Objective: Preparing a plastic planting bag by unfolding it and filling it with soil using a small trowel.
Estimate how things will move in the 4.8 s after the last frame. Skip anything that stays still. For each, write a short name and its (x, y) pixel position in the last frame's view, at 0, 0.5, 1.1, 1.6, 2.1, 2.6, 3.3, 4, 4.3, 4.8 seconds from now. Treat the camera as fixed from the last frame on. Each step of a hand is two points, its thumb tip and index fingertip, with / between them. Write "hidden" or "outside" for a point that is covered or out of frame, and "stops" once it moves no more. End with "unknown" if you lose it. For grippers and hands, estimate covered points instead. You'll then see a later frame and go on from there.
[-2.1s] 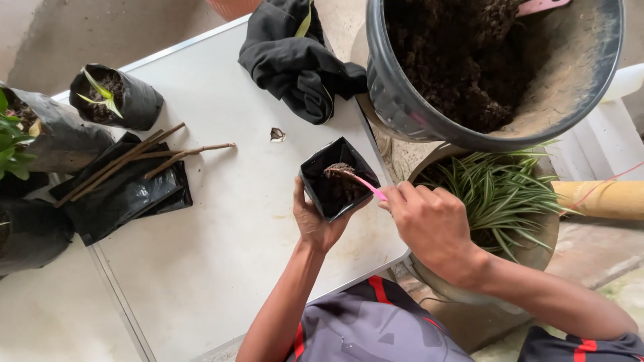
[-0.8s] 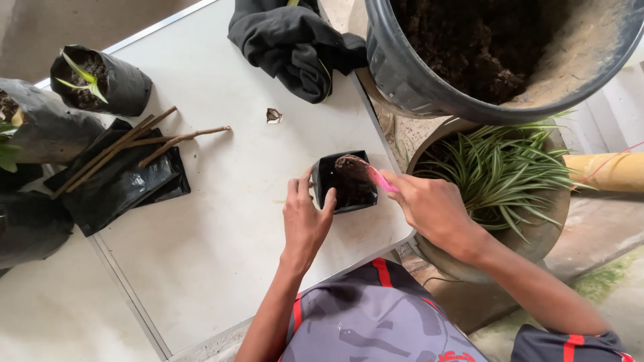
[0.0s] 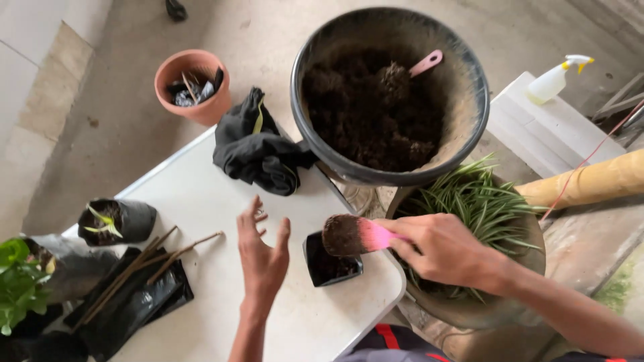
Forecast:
bright pink trowel: (364, 235) (359, 68) (408, 66) (426, 92) (387, 110) (369, 72) (350, 85) (349, 83) (354, 82) (390, 90)
left hand: (285, 221)/(256, 196) (296, 25)/(288, 27) (303, 56)/(300, 49) (303, 60)/(301, 49) (303, 56)/(300, 47) (301, 54)/(299, 45) (301, 53)/(300, 42) (302, 54)/(301, 44) (302, 55)/(301, 45) (298, 45)/(296, 25)
right hand: (392, 241)/(373, 221) (372, 70)/(363, 69) (415, 70)/(423, 73) (434, 83)/(441, 100) (393, 116)/(397, 125) (367, 82)/(371, 79) (355, 89)/(357, 82) (354, 84)/(356, 80) (363, 81)/(365, 79) (401, 98)/(402, 83)

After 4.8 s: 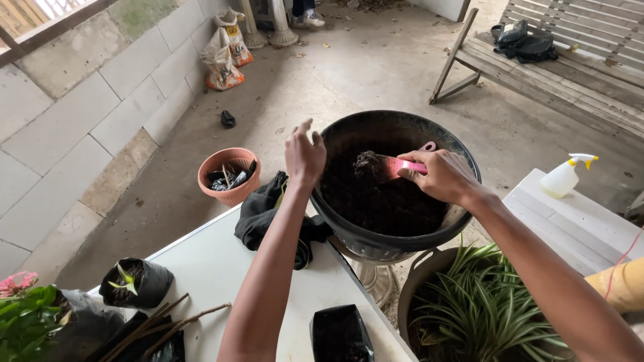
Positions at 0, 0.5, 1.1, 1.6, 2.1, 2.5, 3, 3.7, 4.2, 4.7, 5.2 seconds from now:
bright pink trowel: (388, 167) (394, 180) (381, 237) (353, 331) (338, 334) (336, 337) (342, 338) (382, 276) (367, 146) (350, 169) (370, 152)
left hand: (314, 135)/(313, 122) (326, 323)/(295, 312) (308, 347)/(302, 333) (311, 361)/(302, 346) (308, 358)/(304, 346) outside/(305, 355) outside/(306, 351) (310, 290)/(293, 269) (321, 140)/(318, 131) (313, 145)/(318, 131) (312, 144)/(317, 130)
right hand: (397, 173)/(399, 162) (409, 189)/(409, 171) (405, 255)/(394, 227) (367, 341)/(358, 314) (381, 335)/(350, 330) (375, 338)/(353, 332) (367, 346)/(358, 332) (407, 285)/(396, 255) (367, 149)/(378, 152) (348, 158)/(359, 174) (378, 159)/(385, 156)

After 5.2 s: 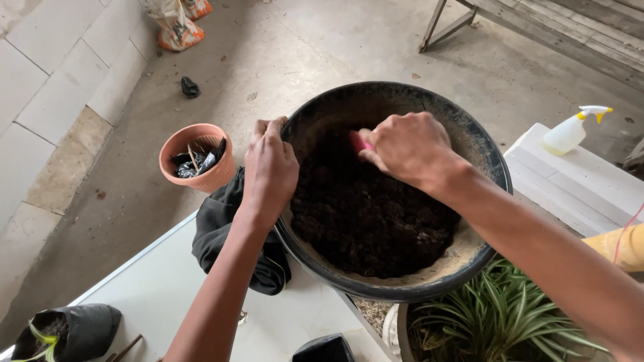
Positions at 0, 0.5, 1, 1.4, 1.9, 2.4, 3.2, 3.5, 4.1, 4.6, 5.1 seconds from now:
small open black plastic planting bag: (323, 350) (323, 350) (323, 350) (323, 350) (323, 350) (323, 350) (323, 350) (323, 350) (323, 350) (341, 358) (345, 356)
bright pink trowel: (358, 143) (384, 129) (365, 125) (351, 171) (347, 143) (348, 161) (375, 167) (388, 165) outside outside outside
large black pot of soil: (391, 191) (388, 189) (387, 186) (375, 189) (372, 187) (386, 186) (392, 216) stops
left hand: (275, 142)/(282, 119) (275, 139)/(283, 117) (282, 143)/(285, 122) (273, 144)/(275, 110) (268, 144)/(272, 115) (274, 142)/(282, 124) (265, 201)/(267, 181) (252, 270)/(252, 245) outside outside outside
right hand: (369, 153)/(379, 146) (390, 139)/(387, 133) (376, 140)/(389, 129) (363, 173)/(366, 178) (357, 156)/(357, 138) (349, 163)/(362, 163) (394, 170)/(379, 164) (408, 164)/(392, 154) outside/(362, 328) outside/(368, 360) outside

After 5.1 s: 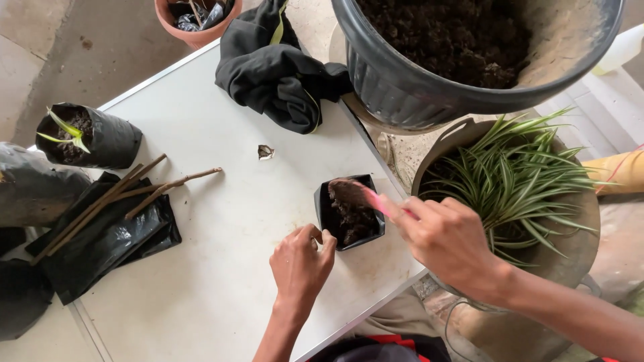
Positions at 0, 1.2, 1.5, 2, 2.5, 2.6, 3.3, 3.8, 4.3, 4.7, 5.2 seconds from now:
bright pink trowel: (368, 197) (392, 198) (505, 82) outside outside outside outside (455, 22) outside (434, 3) (431, 3)
large black pot of soil: (473, 48) (473, 48) (473, 48) (447, 26) (448, 36) (452, 34) (444, 33) (442, 20) (455, 22) stops
left hand: (325, 235)/(316, 249) (315, 200)/(304, 215) (352, 5)/(342, 19) outside outside outside outside outside outside outside outside
right hand: (412, 215)/(379, 194) (433, 202)/(402, 176) (571, 87)/(526, 64) outside outside outside outside/(498, 12) (478, 2)/(470, 25) outside outside/(446, 12) outside/(447, 7)

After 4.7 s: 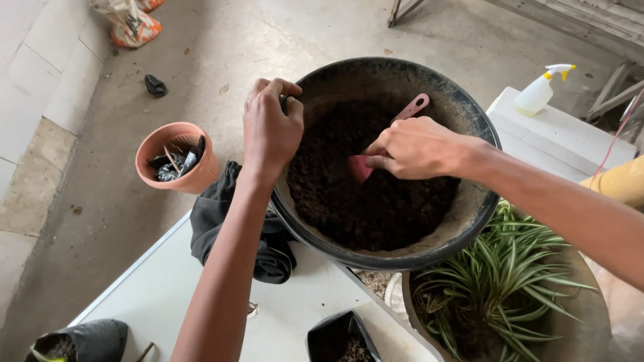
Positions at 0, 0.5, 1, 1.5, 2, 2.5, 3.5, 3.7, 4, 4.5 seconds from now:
bright pink trowel: (360, 167) (358, 164) (355, 128) (357, 122) (395, 156) (421, 285) (360, 356) outside outside outside
large black pot of soil: (384, 163) (385, 163) (385, 162) (386, 161) (381, 254) stops
left hand: (287, 99)/(298, 95) (291, 102)/(300, 96) (287, 102)/(298, 97) (277, 100)/(289, 88) (221, 261)/(238, 244) outside/(274, 361) outside outside outside outside
right hand: (363, 160)/(373, 167) (361, 149)/(373, 162) (370, 113)/(367, 125) (376, 115)/(368, 110) (420, 160)/(403, 139) (454, 297)/(427, 253) outside/(375, 357) outside outside/(374, 357) outside/(365, 358)

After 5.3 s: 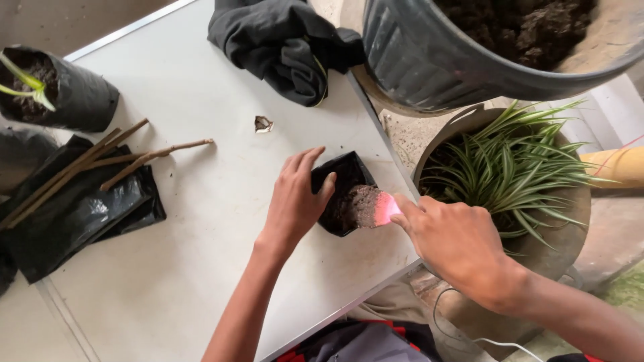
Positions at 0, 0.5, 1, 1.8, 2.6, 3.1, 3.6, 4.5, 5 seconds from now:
small open black plastic planting bag: (343, 194) (342, 206) (346, 203) (353, 206) stops
bright pink trowel: (379, 207) (369, 205) (379, 204) (370, 195) (367, 208) (362, 212) (373, 210) (369, 206) (361, 199)
left hand: (332, 175)/(322, 148) (312, 193)/(309, 190) (332, 170)/(337, 162) (327, 179)/(333, 173) (318, 186)/(324, 180) (313, 187)/(317, 182) (309, 204)/(310, 202) (329, 173)/(330, 183) (325, 177)/(328, 181)
right hand: (394, 223)/(400, 198) (388, 224)/(387, 192) (402, 222)/(401, 190) (388, 215)/(389, 183) (385, 221)/(378, 197) (379, 223)/(373, 203) (391, 226)/(392, 202) (388, 223)/(386, 198) (383, 199)/(388, 201)

